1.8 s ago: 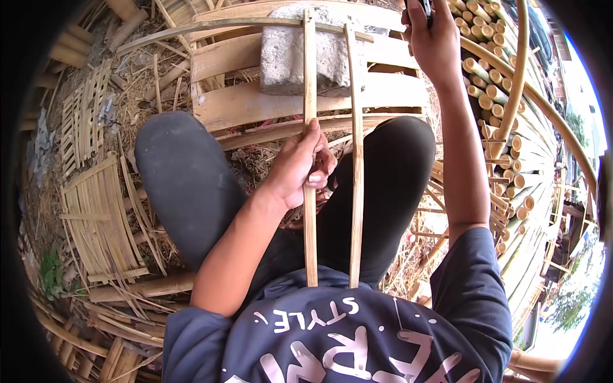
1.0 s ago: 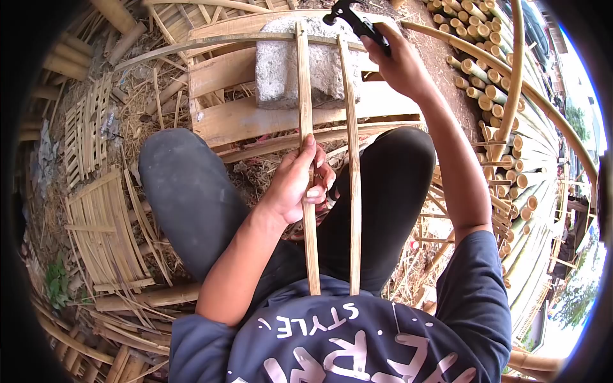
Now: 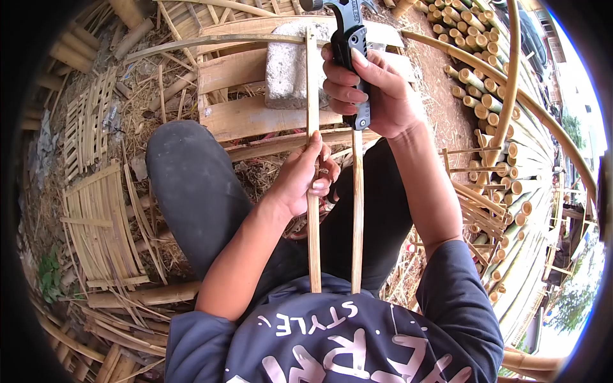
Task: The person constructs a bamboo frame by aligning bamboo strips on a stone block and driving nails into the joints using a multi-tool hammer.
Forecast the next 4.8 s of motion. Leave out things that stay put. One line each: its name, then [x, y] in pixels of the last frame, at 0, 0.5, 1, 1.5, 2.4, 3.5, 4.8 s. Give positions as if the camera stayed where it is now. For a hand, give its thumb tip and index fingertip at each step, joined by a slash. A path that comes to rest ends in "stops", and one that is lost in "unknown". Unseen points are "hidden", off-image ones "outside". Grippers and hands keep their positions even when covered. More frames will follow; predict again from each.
black multi-tool hammer: [352, 48] [356, 57] [345, 59] [347, 61] [338, 33] hidden [336, 32]
right hand: [359, 44]/[319, 54] [362, 41]/[345, 61] [351, 42]/[328, 65] [359, 46]/[330, 67] [341, 49]/[348, 18] outside [343, 43]/[358, 48]

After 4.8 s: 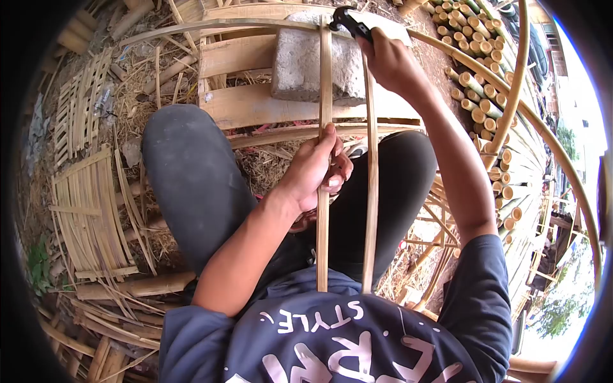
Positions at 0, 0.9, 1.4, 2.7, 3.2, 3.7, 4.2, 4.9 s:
black multi-tool hammer: [355, 27] [414, 10] [388, 7] [385, 17] [357, 26] [385, 12] [417, 13] [376, 11]
left hand: [332, 124]/[340, 151] [329, 125]/[339, 152] [327, 122]/[335, 151] [329, 122]/[332, 150] [331, 125]/[333, 152] [330, 125]/[333, 151] [331, 127]/[336, 149] [316, 130]/[329, 146]
right hand: [362, 39]/[375, 45] [393, 10]/[395, 15] [378, 8]/[380, 11] [364, 33]/[379, 40] [372, 22]/[379, 25] [373, 18]/[385, 26] [413, 15]/[413, 28] [374, 26]/[381, 33]

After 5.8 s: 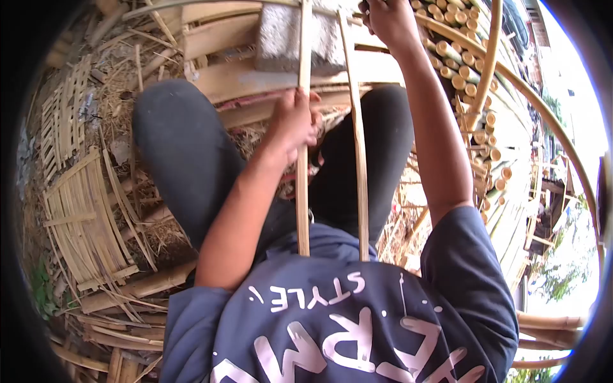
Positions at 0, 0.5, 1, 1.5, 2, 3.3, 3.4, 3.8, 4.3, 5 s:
black multi-tool hammer: hidden hidden [370, 51] [375, 51] [403, 40] [413, 35] [427, 27] [391, 5] [373, 2] [374, 4]
bamboo strip frame: [305, 63] [308, 82] [307, 65] [304, 59] [329, 32] [335, 44] [333, 42] stops
left hand: [305, 87]/[317, 101] [307, 89]/[318, 97] [306, 90]/[311, 96] [247, 1]/outside outside [266, 33]/[248, 38] [267, 34]/[249, 38] [268, 33]/[249, 36] [268, 32]/[249, 37] [270, 34]/[251, 41]
right hand: outside [385, 53]/[397, 44] [358, 60]/[365, 56] [359, 63]/[371, 60] [378, 48]/[392, 44] [409, 43]/[413, 41] [421, 33]/[425, 32] [389, 13]/[395, 9] [373, 9]/[377, 1] [372, 13]/outside

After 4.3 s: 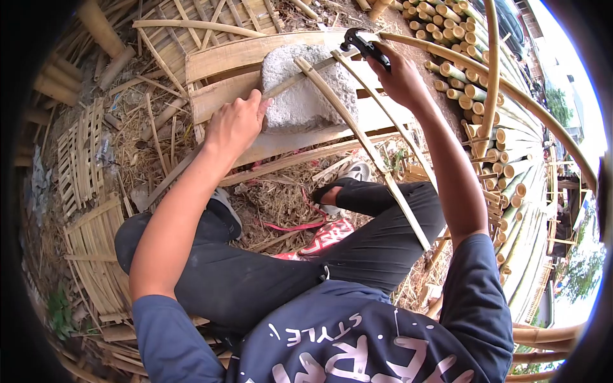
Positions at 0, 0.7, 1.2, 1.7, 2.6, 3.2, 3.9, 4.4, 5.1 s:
black multi-tool hammer: [370, 50] [370, 59] [413, 101] [390, 120] [369, 85] [356, 83] [356, 86] [404, 76] [361, 83]
bamboo strip frame: [332, 98] [335, 100] [353, 102] [353, 108] [349, 102] [346, 95] [345, 95] [353, 101] [350, 97]
left hand: [270, 100]/[252, 104] [272, 102]/[255, 109] [292, 101]/[275, 106] [301, 105]/[277, 105] [304, 112]/[276, 90] [251, 120]/[229, 127] [256, 138]/[233, 144] [258, 144]/[237, 148] [266, 148]/[245, 154]
right hand: [371, 59]/[375, 47] [369, 72]/[374, 44] [412, 113]/[418, 92] [388, 135]/[394, 113] [369, 101]/[379, 75] [357, 103]/[365, 79] [357, 110]/[366, 82] [394, 92]/[417, 67] [368, 102]/[376, 77]

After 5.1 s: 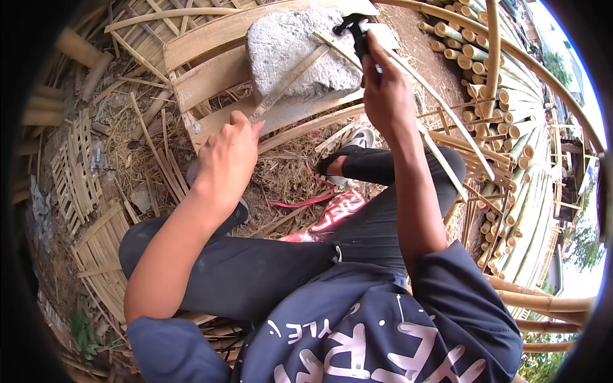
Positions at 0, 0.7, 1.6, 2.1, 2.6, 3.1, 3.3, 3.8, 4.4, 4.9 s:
black multi-tool hammer: [360, 42] [350, 43] [399, 101] [397, 106] [414, 105] [412, 111] [407, 110] [399, 112] [406, 113] [428, 117]
bamboo strip frame: [349, 58] [340, 52] [359, 40] [347, 20] [374, 16] [351, 18] [349, 19] [354, 16] [367, 26] [331, 44]
left hand: [261, 125]/[238, 135] [261, 126]/[239, 136] [252, 106]/[229, 125] [256, 98]/[237, 131] [269, 106]/[248, 146] [280, 125]/[253, 150] [278, 125]/[249, 147] [274, 126]/[256, 148] [287, 140]/[254, 166] [266, 153]/[243, 182]
right hand: [371, 63]/[377, 35] [355, 64]/[358, 36] [394, 121]/[412, 92] [395, 126]/[416, 97] [406, 122]/[425, 100] [403, 126]/[420, 105] [398, 125]/[415, 105] [390, 126]/[407, 106] [398, 126]/[404, 113] [419, 127]/[422, 118]

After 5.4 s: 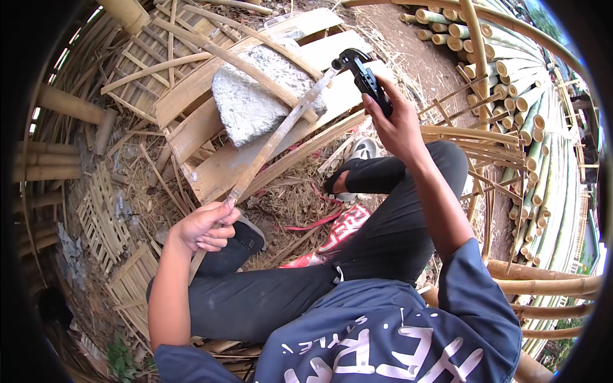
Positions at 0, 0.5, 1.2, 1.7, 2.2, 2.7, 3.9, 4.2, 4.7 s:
black multi-tool hammer: [366, 79] [353, 77] [340, 85] [337, 87] [338, 88] [339, 84] [324, 82] [335, 75] [339, 58]
bamboo strip frame: [268, 83] [265, 81] [254, 76] [250, 74] [250, 74] [252, 78] [254, 84] stops
left hand: [231, 198]/[218, 222] [233, 193]/[231, 215] [163, 151]/[159, 152] [258, 118]/[245, 94] [228, 82]/[209, 90] [221, 102]/[216, 113] [225, 112]/[230, 125] [228, 109]/[223, 117] [224, 113]/[229, 129]
right hand: [366, 99]/[370, 80] [354, 91]/[359, 75] [342, 104]/[346, 86] [340, 106]/[343, 84] [340, 107]/[345, 85] [344, 101]/[347, 77] [331, 100]/[331, 70] [335, 92]/[339, 57] [338, 74]/[343, 41]

